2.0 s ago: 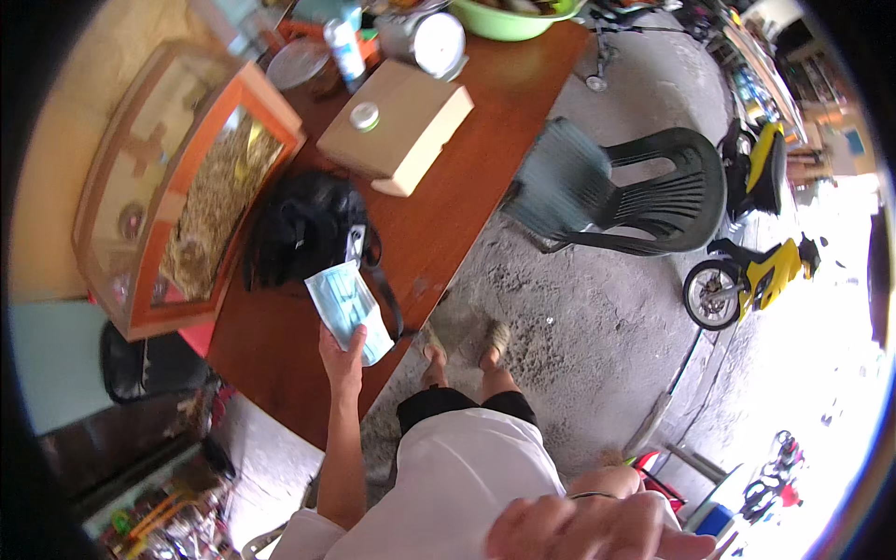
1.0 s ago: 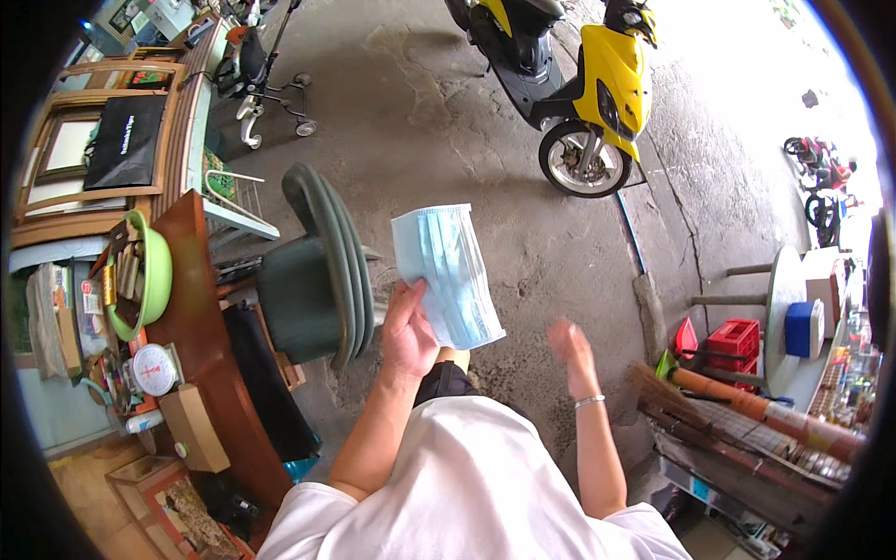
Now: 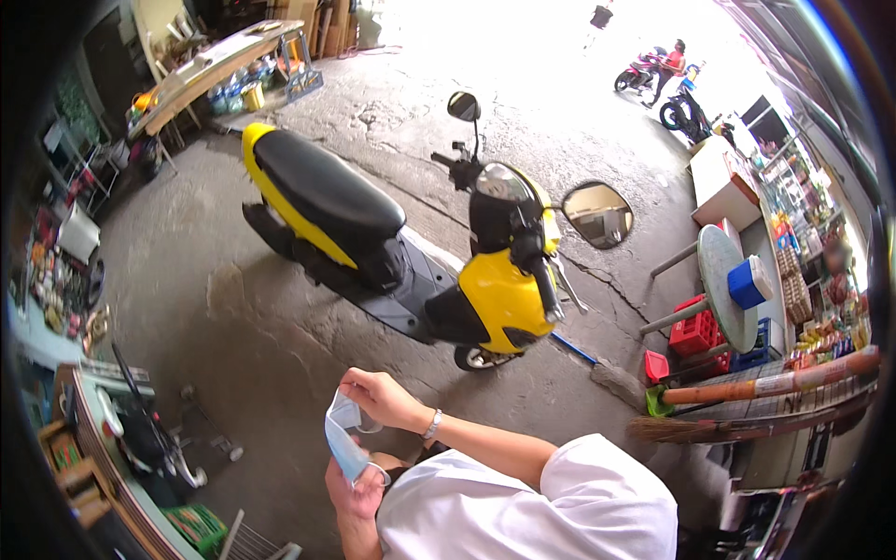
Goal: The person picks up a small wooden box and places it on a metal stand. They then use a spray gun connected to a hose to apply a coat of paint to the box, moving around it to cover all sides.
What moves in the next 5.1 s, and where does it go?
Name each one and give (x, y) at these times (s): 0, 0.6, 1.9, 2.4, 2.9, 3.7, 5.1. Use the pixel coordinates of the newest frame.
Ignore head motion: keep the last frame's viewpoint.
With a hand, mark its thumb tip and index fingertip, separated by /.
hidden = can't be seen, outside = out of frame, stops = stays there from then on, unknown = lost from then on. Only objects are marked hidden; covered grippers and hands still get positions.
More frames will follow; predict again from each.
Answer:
blue face mask: (346, 437) (222, 304) hidden hidden hidden hidden hidden
left hand: (332, 449)/(349, 442) (205, 342)/(199, 340) (74, 112)/(72, 107) unknown
right hand: (344, 395)/(345, 391) (224, 269)/(228, 268) unknown

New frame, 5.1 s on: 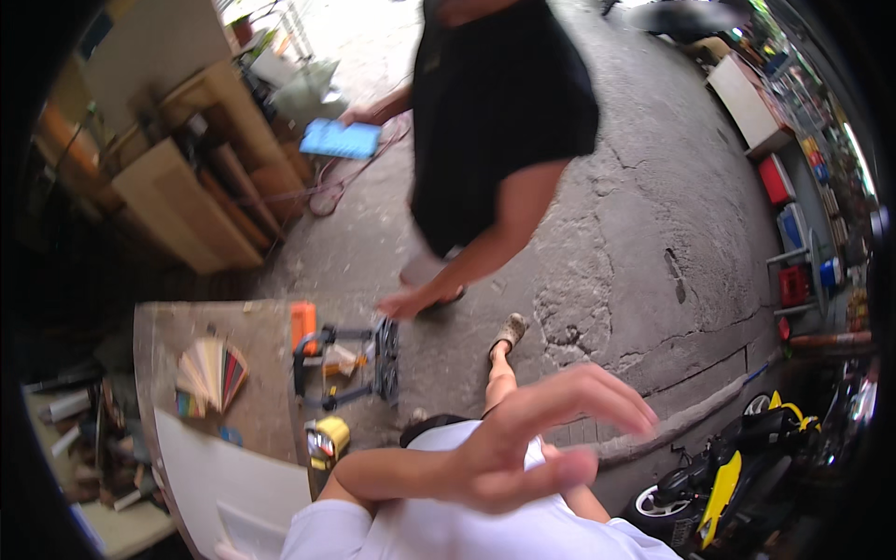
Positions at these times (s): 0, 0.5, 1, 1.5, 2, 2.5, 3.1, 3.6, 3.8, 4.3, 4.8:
small open wooden box: hidden hidden (265, 46) (265, 46) (265, 46) (265, 46) (265, 46) (265, 46) (269, 50) (268, 44) (284, 19)
metal stand with brown board top: hidden hidden hidden (278, 52) (278, 52) (278, 52) (278, 52) (278, 52) (279, 54) (274, 51) (286, 26)
left hand: (598, 451)/(627, 429) (528, 239)/(525, 243) (514, 130)/(508, 136) (463, 81)/(463, 88) (426, 89)/(431, 93) (341, 15)/(343, 19) (323, 33)/(332, 30) (300, 48)/(308, 56) (297, 51)/(302, 57) (288, 43)/(299, 51) (305, 13)/(311, 18)
right hand: (536, 428)/(528, 441) (584, 225)/(586, 231) (568, 162)/(570, 169) (541, 70)/(541, 77) outside outside (269, 8)/(271, 13) (243, 65)/(249, 68) (249, 74)/(252, 78) (248, 63)/(251, 68) (257, 39)/(261, 43)

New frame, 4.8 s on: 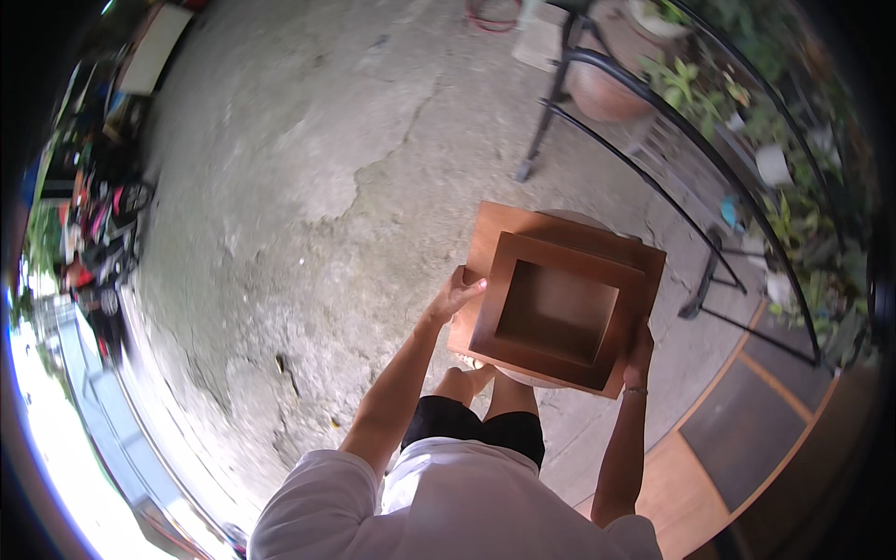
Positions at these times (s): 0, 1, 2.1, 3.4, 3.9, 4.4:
small open wooden box: (554, 311) (248, 230) (232, 186) stops
metal stand with brown board top: (553, 294) (275, 215) (270, 185) stops
left hand: (483, 283)/(477, 270) (227, 272)/(248, 263) (239, 279)/(252, 291) outside outside outside
right hand: (642, 318)/(629, 313) (308, 148)/(323, 157) (331, 130)/(346, 132) outside outside outside

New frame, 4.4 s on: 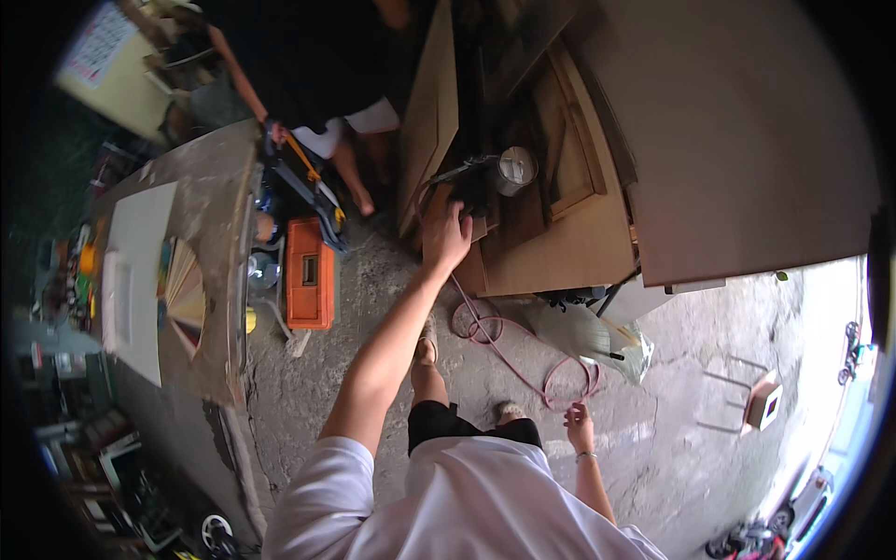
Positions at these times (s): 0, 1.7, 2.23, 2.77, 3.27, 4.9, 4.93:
metal spray gun with paint cup: (497, 175) (500, 347) (627, 525) outside outside (807, 464) (807, 463)
red air hose: (525, 375) (557, 390) (553, 357) (574, 410) (570, 428) (673, 438) (673, 438)
left hand: (468, 221)/(460, 208) (450, 310)/(453, 298) (578, 544)/(596, 527) outside/(599, 555) (631, 495)/(625, 488) (802, 489)/(806, 486) (802, 488)/(805, 485)
right hand: (567, 409)/(569, 403) (441, 382)/(482, 366) (606, 523)/(623, 519) outside outside (793, 482)/(793, 482) (793, 482)/(793, 483)

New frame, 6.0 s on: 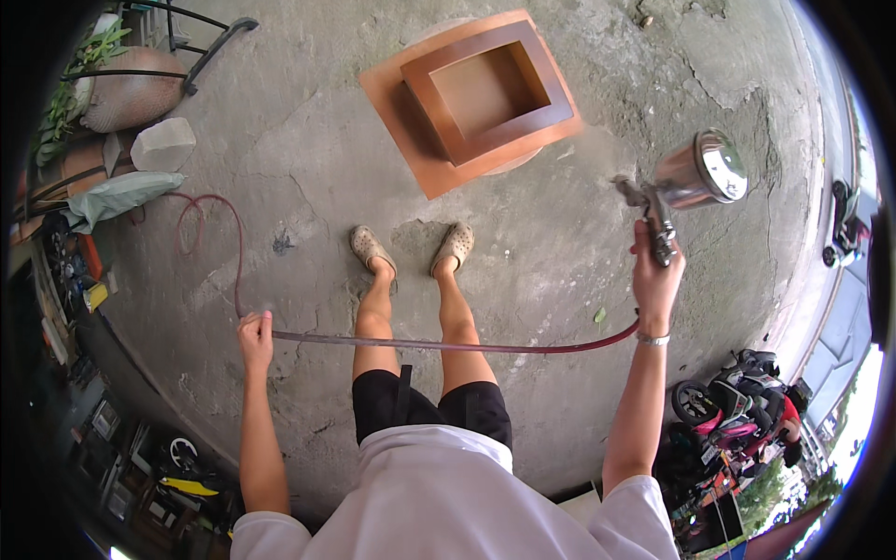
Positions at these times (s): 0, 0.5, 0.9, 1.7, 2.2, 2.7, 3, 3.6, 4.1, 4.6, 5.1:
metal spray gun with paint cup: (675, 189) (575, 192) (679, 137) (491, 226) (671, 127) (618, 189) (495, 236) (683, 126) (546, 169) (563, 172) (691, 126)
red air hose: (336, 340) (327, 360) (341, 336) (322, 366) (334, 334) (317, 337) (310, 357) (333, 330) (313, 347) (322, 352) (334, 323)
left hand: (267, 311)/(262, 330) (246, 323)/(243, 341) (270, 321)/(267, 341) (241, 327)/(241, 345) (261, 322)/(262, 343) (237, 324)/(241, 342) (231, 323)/(234, 343) (259, 325)/(262, 344) (237, 333)/(242, 351) (252, 331)/(254, 349) (264, 323)/(267, 343)
right hand: (638, 227)/(638, 233) (541, 249)/(551, 250) (644, 163)/(647, 169) (474, 284)/(483, 267) (634, 148)/(634, 161) (574, 217)/(576, 224) (470, 280)/(479, 270) (645, 140)/(643, 158) (509, 220)/(521, 225) (535, 222)/(542, 224) (653, 141)/(647, 147)

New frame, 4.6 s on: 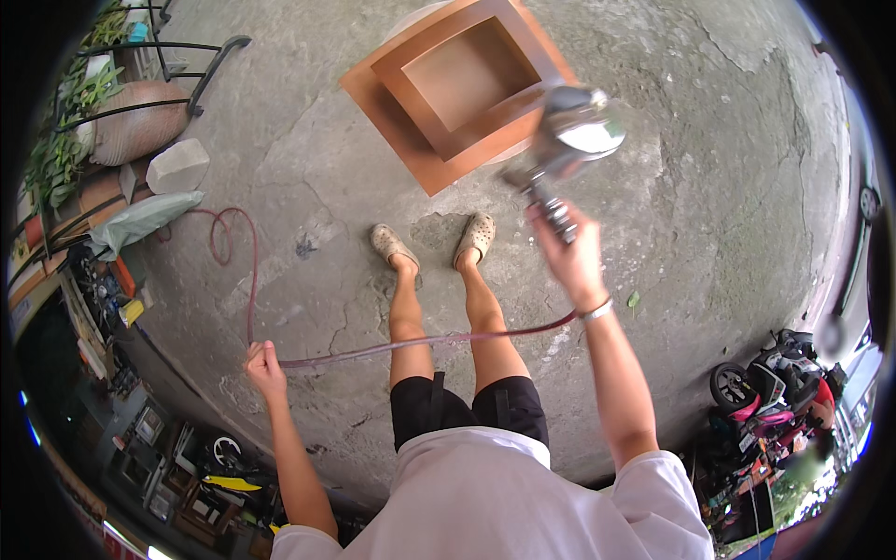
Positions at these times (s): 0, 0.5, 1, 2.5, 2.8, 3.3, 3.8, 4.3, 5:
metal spray gun with paint cup: (560, 157) (703, 90) (716, 49) (723, 72) (631, 47) (455, 109) (619, 23) (557, 50) (451, 19)
red air hose: (336, 357) (345, 328) (393, 256) (353, 279) (331, 288) (306, 332) (339, 292) (327, 311) (311, 329)
left hand: (267, 341)/(271, 358) (277, 333)/(282, 351) (280, 286)/(284, 301) (275, 266)/(268, 290) (259, 284)/(256, 308) (219, 309)/(226, 331) (266, 290)/(268, 315) (243, 305)/(251, 329) (231, 312)/(240, 334)
right hand: (532, 216)/(542, 217) (661, 111)/(656, 118) (659, 76)/(665, 87) (671, 88)/(668, 97) (583, 74)/(586, 80) (431, 165)/(446, 168) (580, 49)/(584, 59) (518, 95)/(526, 101) (431, 73)/(456, 83)

